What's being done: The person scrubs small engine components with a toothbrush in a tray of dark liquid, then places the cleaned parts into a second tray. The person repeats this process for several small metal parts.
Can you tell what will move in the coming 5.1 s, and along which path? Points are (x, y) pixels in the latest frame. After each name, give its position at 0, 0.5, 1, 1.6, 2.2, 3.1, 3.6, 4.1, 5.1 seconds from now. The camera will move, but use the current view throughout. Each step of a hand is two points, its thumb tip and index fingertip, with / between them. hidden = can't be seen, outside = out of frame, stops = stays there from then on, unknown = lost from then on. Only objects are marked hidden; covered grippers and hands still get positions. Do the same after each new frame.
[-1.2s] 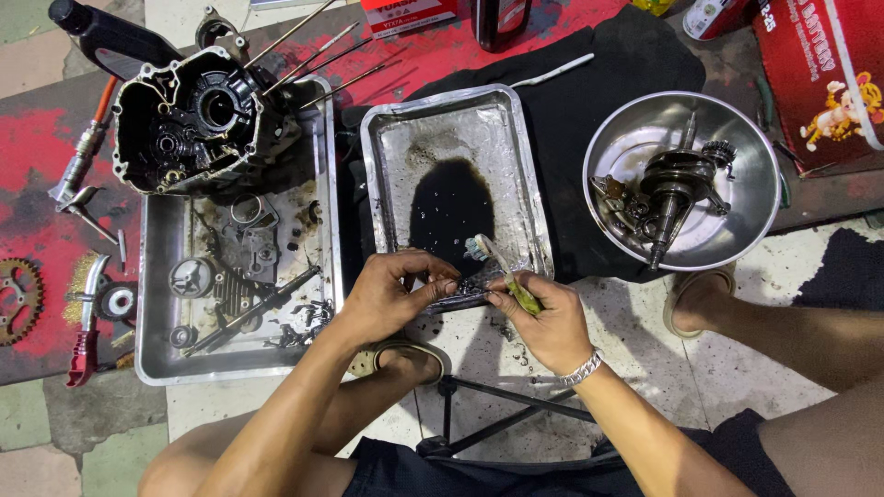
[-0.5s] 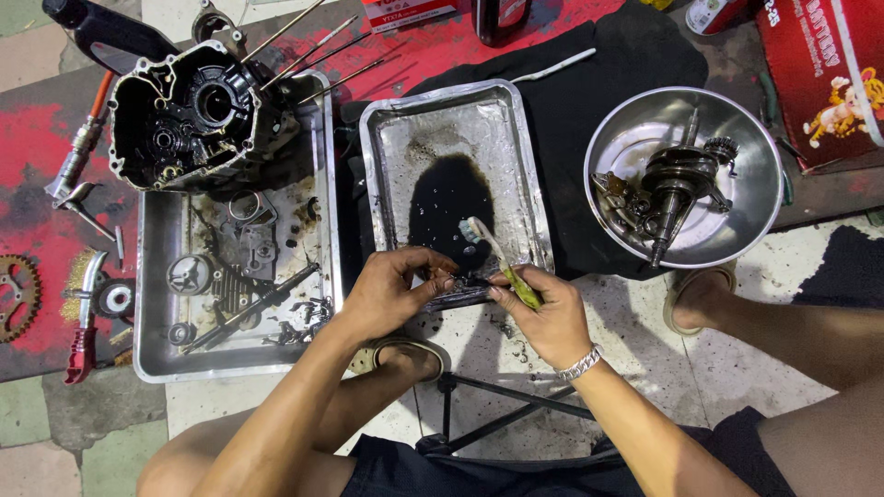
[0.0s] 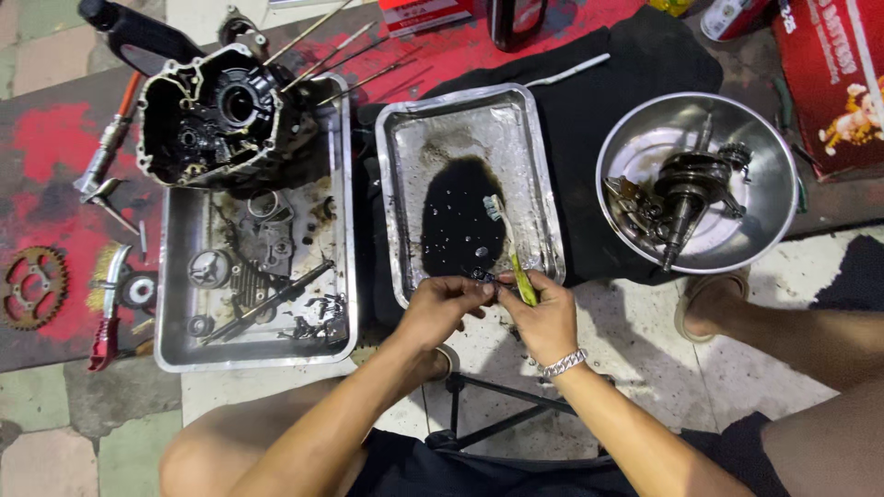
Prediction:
green and white toothbrush: (512, 251) (499, 247) (490, 265) (477, 270) (476, 268) (482, 274) (501, 248) (487, 273) (478, 274)
small dark metal engine part: (488, 282) (444, 280) (440, 277) (436, 274) (435, 269) (442, 251) (444, 261) (448, 260) (449, 251)
left hand: (489, 294)/(488, 297) (446, 263)/(447, 267) (441, 268)/(441, 270) (434, 260)/(442, 259) (429, 254)/(436, 251) (440, 255)/(441, 243) (446, 254)/(450, 247) (450, 255)/(448, 252) (450, 244)/(445, 238)
right hand: (495, 288)/(500, 277) (505, 269)/(518, 258) (503, 291)/(512, 272) (494, 303)/(495, 270) (488, 301)/(488, 271) (492, 302)/(490, 268) (503, 277)/(507, 278) (497, 303)/(496, 273) (488, 307)/(488, 279)

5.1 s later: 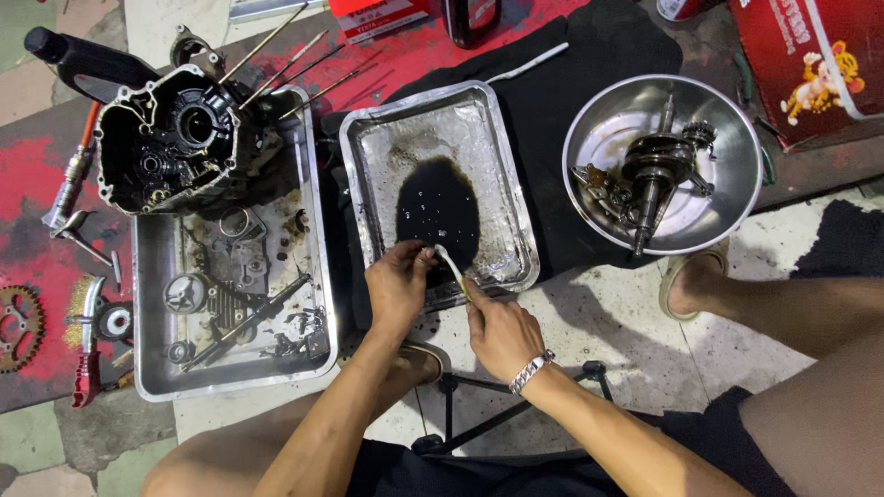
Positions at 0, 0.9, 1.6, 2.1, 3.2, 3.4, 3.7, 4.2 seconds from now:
left hand: (430, 252)/(424, 246) (428, 248)/(424, 243) (412, 246)/(413, 242) (413, 252)/(415, 247) (421, 246)/(425, 237) stops
right hand: (472, 311)/(471, 282) (470, 322)/(470, 288) (476, 298)/(475, 268) (470, 293)/(471, 262) (461, 310)/(458, 271) stops

